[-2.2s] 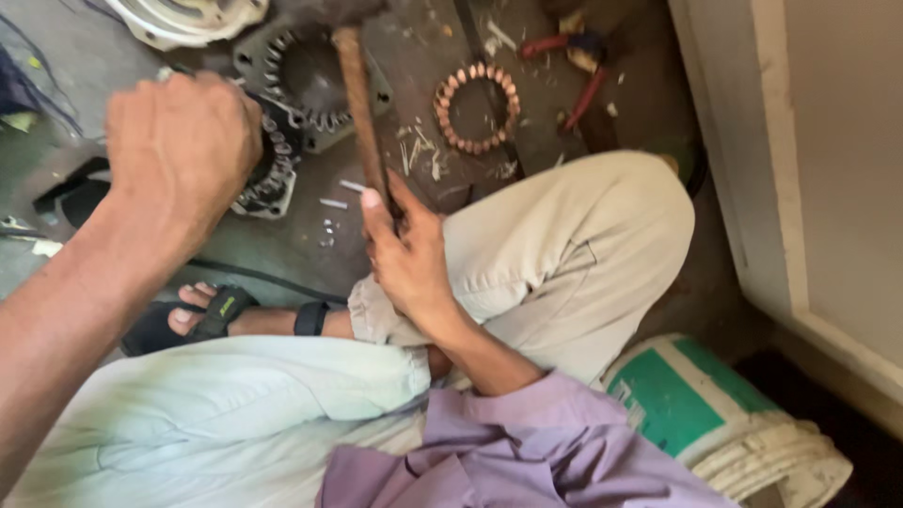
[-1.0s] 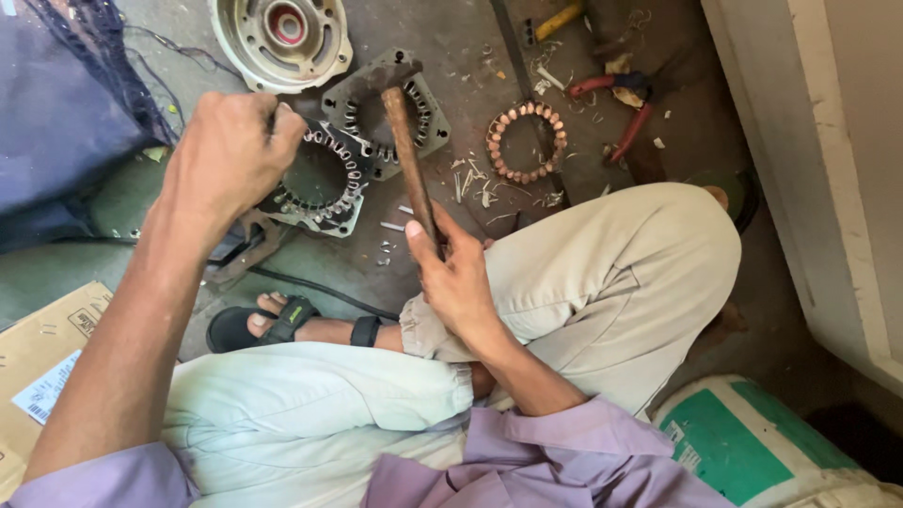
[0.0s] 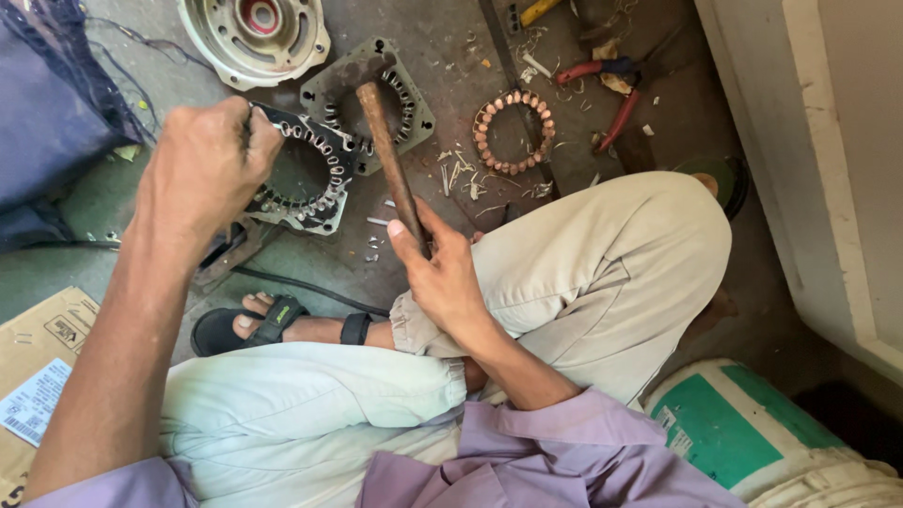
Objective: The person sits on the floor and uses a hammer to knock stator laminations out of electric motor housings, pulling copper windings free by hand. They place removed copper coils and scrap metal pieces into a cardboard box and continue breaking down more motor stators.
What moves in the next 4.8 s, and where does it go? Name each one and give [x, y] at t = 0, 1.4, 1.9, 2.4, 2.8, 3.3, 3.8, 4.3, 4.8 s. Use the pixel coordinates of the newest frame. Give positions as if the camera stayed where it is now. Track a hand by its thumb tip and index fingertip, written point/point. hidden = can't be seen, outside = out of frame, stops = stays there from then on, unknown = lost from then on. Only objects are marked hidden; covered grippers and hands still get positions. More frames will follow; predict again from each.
wooden-handled hammer: [388, 155] [385, 160] [385, 160] [341, 186] [360, 164] [371, 173] [394, 145] stops
left hand: [266, 120]/[240, 137] [266, 135]/[246, 147] [286, 136]/[254, 147] [355, 223]/[199, 164] [357, 218]/[228, 170] [350, 199]/[224, 156] [309, 157]/[267, 113] [249, 135]/[241, 127] [262, 139]/[251, 134]
right hand: [394, 227]/[402, 197] [394, 234]/[402, 206] [394, 234]/[400, 207] [397, 261]/[400, 223] [400, 244]/[404, 211] [403, 248]/[402, 217] [416, 229]/[416, 193] stops

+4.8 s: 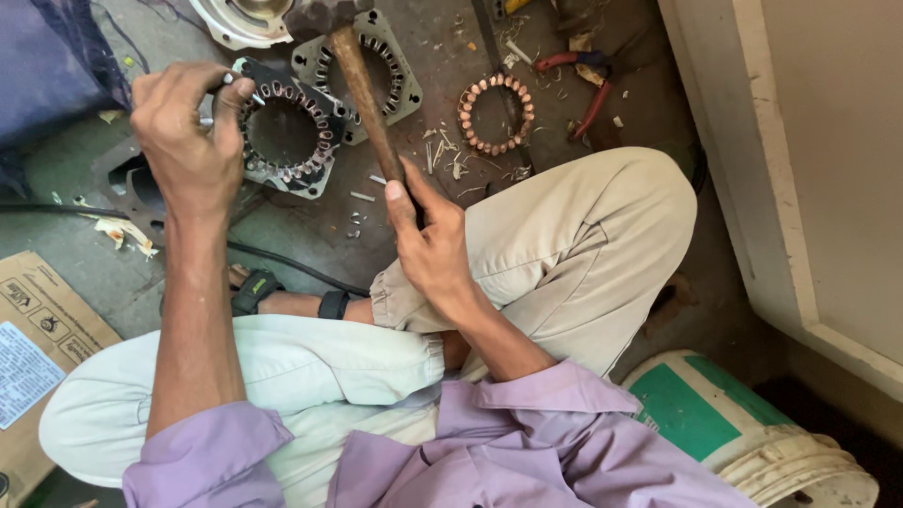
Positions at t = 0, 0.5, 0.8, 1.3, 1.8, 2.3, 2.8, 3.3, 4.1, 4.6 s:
wooden-handled hammer: [367, 106] [362, 107] [352, 116] [352, 141] [355, 121] [360, 107] [360, 115] [355, 123] [351, 125] [316, 150]
black stator with copper windings: [284, 130] [284, 130] [284, 130] [279, 127] [277, 128] [284, 130] [289, 133] [288, 132] [288, 132] [266, 137]
left hand: [237, 91]/[226, 86] [243, 92]/[241, 84] [286, 125]/[213, 68] [338, 184]/[189, 111] [305, 134]/[229, 77] [254, 114]/[252, 92] [249, 113]/[237, 92] [215, 109]/[219, 93] [253, 126]/[233, 103] [305, 188]/[176, 132]
right hand: [391, 188]/[391, 154] [388, 188]/[388, 158] [384, 194]/[388, 160] [378, 213]/[383, 173] [379, 192]/[382, 156] [386, 187]/[387, 155] [387, 195]/[392, 159] [383, 198]/[389, 164] [382, 201]/[390, 164] [363, 219]/[365, 174]

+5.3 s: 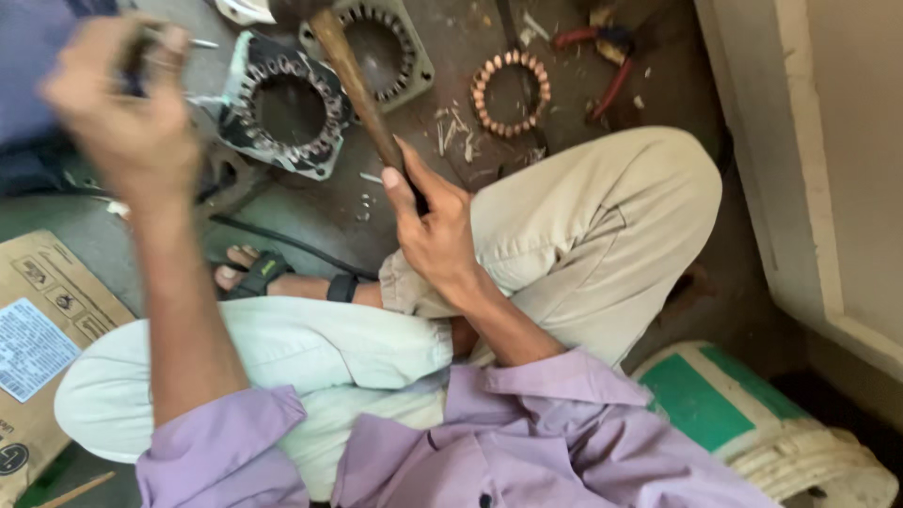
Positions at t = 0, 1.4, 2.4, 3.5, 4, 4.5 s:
wooden-handled hammer: [360, 96] [340, 128] [353, 111] [355, 133] [361, 102] [379, 107]
left hand: [194, 59]/[185, 50] [224, 165]/[147, 124] [196, 96]/[196, 87] [213, 149]/[175, 126] [226, 118]/[216, 103] [250, 122]/[227, 137]
right hand: [391, 177]/[399, 142] [377, 207]/[381, 164] [384, 189]/[389, 150] [385, 193]/[389, 149] [392, 184]/[400, 146] [392, 183]/[398, 159]

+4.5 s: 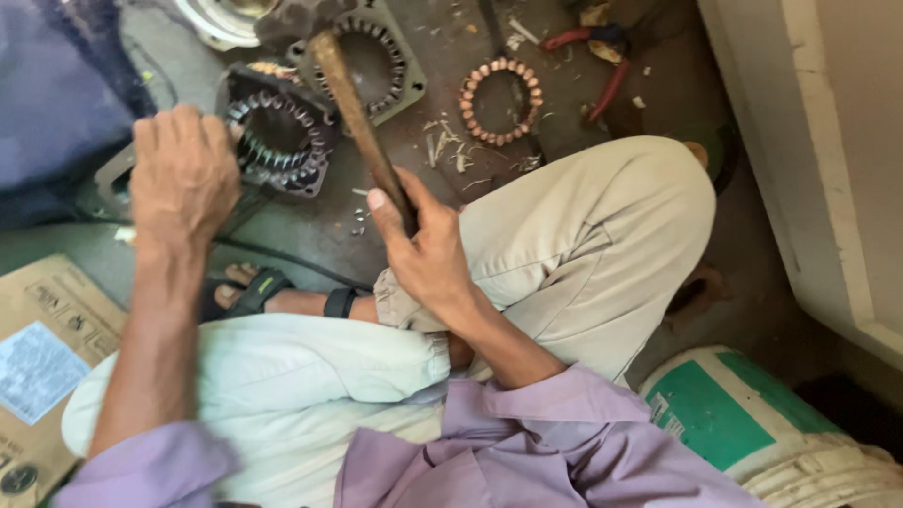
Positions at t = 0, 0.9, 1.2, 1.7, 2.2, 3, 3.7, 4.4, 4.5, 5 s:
wooden-handled hammer: [357, 121] [351, 126] [347, 124] [353, 120] [352, 118] [357, 116] [317, 123] [338, 87] [335, 85] [404, 76]
left hand: [240, 139]/[219, 156] [210, 128]/[189, 162] [220, 159]/[199, 148] [221, 166]/[188, 152] [215, 157]/[179, 149] [200, 143]/[183, 183] [228, 180]/[218, 180] [242, 159]/[236, 152] [256, 167]/[250, 169] [236, 152]/[234, 150]
right hand: [374, 198]/[381, 172] [367, 200]/[377, 174] [364, 203]/[373, 181] [366, 200]/[375, 178] [366, 199]/[379, 170] [371, 199]/[380, 176] [344, 180]/[354, 151] [349, 159]/[370, 136] [351, 158]/[370, 135] [395, 120]/[404, 120]

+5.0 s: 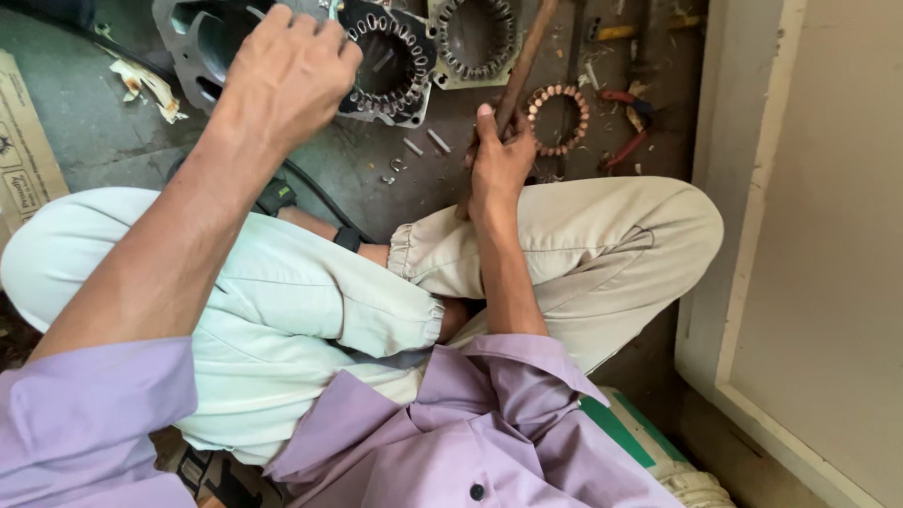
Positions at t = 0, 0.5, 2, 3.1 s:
wooden-handled hammer: [519, 73] [482, 124] stops
black stator with copper windings: [382, 63] [376, 59] [378, 30] [364, 36]
thin silvery strip: hidden hidden [392, 43] [477, 0]
left hand: [331, 60]/[329, 58] [345, 47]/[311, 76] [388, 89]/[353, 75] [324, 89]/[307, 23]
right hand: [484, 105]/[486, 109] [440, 99]/[468, 70] [412, 50]/[407, 36] [485, 12]/[492, 11]

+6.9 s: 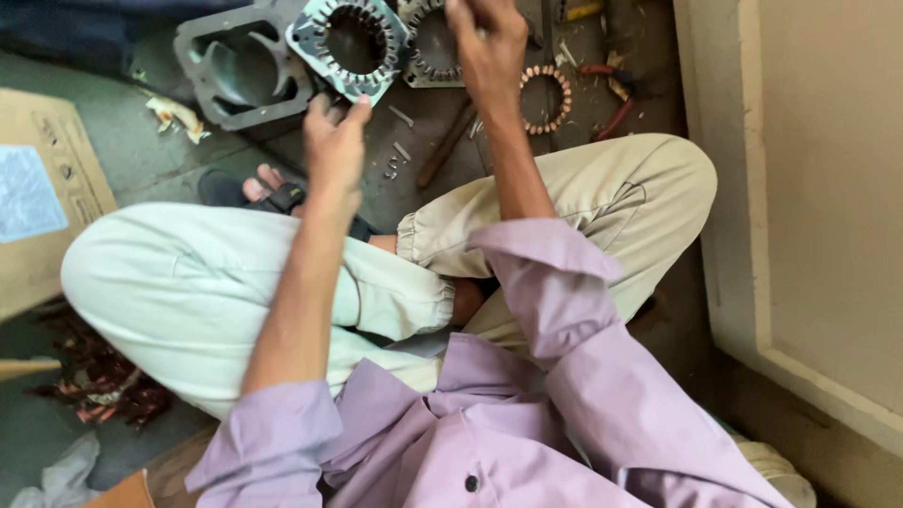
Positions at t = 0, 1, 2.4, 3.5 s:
wooden-handled hammer: [457, 130] [457, 130] [431, 125] [437, 119]
black stator with copper windings: [351, 44] [346, 32] [345, 34] [360, 27]
left hand: [355, 81]/[342, 65] [368, 75]/[311, 42] [367, 66]/[361, 46] [369, 75]/[347, 62]
right hand: outside [354, 79]/[345, 57] [460, 190]/[463, 205] [453, 175]/[458, 192]

